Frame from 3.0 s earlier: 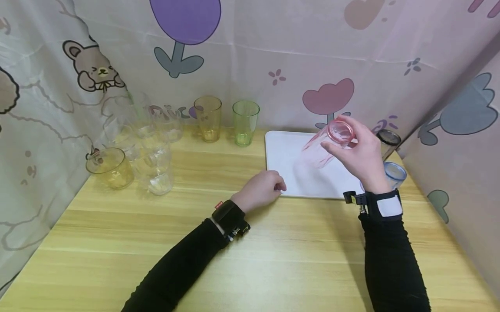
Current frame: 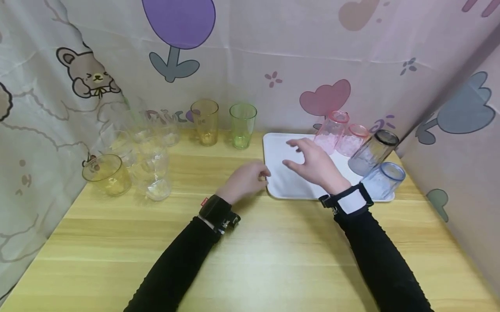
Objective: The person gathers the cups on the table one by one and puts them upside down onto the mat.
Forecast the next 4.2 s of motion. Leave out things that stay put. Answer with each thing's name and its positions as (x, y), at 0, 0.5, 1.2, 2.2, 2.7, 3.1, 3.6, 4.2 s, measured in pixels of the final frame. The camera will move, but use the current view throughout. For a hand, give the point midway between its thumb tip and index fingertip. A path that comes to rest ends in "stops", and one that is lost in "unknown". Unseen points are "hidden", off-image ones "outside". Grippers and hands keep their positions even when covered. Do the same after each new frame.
tall amber glass: (205, 121) (205, 121) (205, 121) (205, 123) (203, 117) (208, 110) (230, 108) (262, 127)
left hand: (272, 180) (237, 139) (202, 117) (204, 115) (196, 105) (193, 99) (221, 103) (259, 116)
right hand: (291, 153) (275, 192) (277, 197) (277, 197) (278, 198) (278, 198) (272, 182) (284, 144)

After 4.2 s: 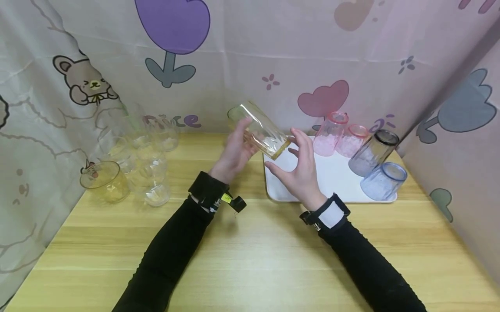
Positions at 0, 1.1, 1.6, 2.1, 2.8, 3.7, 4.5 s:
tall amber glass: (259, 130) (289, 131) (305, 134) (318, 136) (337, 141) (341, 151) (343, 150)
left hand: (256, 119) (280, 136) (294, 168) (286, 200) (282, 203) stops
right hand: (283, 146) (301, 139) (319, 129) (331, 123) (349, 124) (353, 132) (361, 133)

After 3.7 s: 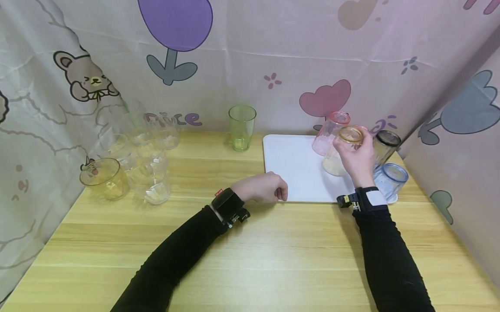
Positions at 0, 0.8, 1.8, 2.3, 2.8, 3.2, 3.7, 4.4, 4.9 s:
tall green glass: (242, 127) (242, 127) (242, 127) (242, 127) (242, 126) (244, 126) (239, 129) (252, 129) (266, 135)
left hand: (282, 202) (282, 202) (261, 131) (238, 120) (239, 121) (243, 121) (239, 122) (242, 123) (257, 125)
right hand: (355, 132) (362, 133) (302, 146) (275, 189) (275, 198) (277, 198) (276, 199) (275, 191) (290, 147)

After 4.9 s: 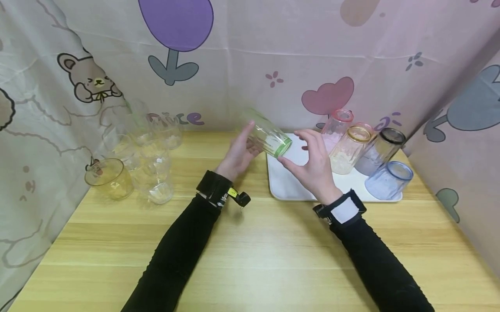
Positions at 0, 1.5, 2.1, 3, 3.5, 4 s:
tall green glass: (267, 134) (314, 132) (325, 152) (351, 168) (358, 171) (362, 173)
left hand: (259, 124) (292, 157) (291, 193) (286, 201) stops
right hand: (292, 146) (328, 124) (329, 131) (353, 149) (371, 157) (370, 148)

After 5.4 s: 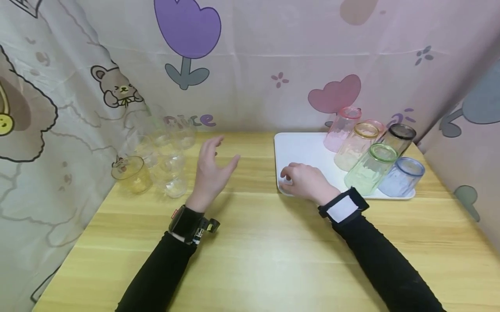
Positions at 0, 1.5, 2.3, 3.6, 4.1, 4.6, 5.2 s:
small clear glass: (172, 180) (169, 177) (182, 174) (255, 148) (272, 144) (274, 137) (298, 111)
left hand: (234, 146) (167, 176) (178, 167) (253, 147) (272, 144) (275, 143) (291, 171)
right hand: (287, 183) (288, 193) (288, 194) (276, 155) (282, 145) (286, 135) (313, 101)

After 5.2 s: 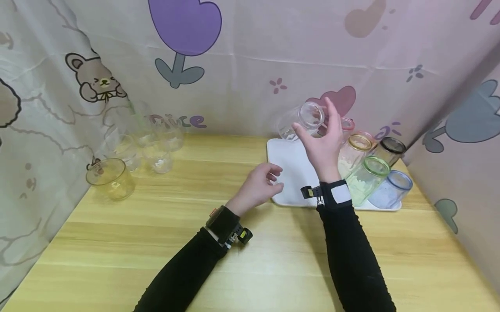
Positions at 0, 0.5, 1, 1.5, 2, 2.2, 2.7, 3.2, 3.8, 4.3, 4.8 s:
small clear glass: (302, 120) (306, 133) (305, 142) stops
left hand: (287, 180) (289, 201) (288, 205) (288, 205) (288, 203) (283, 193) (254, 149) (207, 126) (159, 134) (156, 150) (158, 153)
right hand: (315, 110) (316, 123) (317, 131) (316, 132) (315, 128) (315, 122) (292, 139) (278, 187) (285, 206) stops

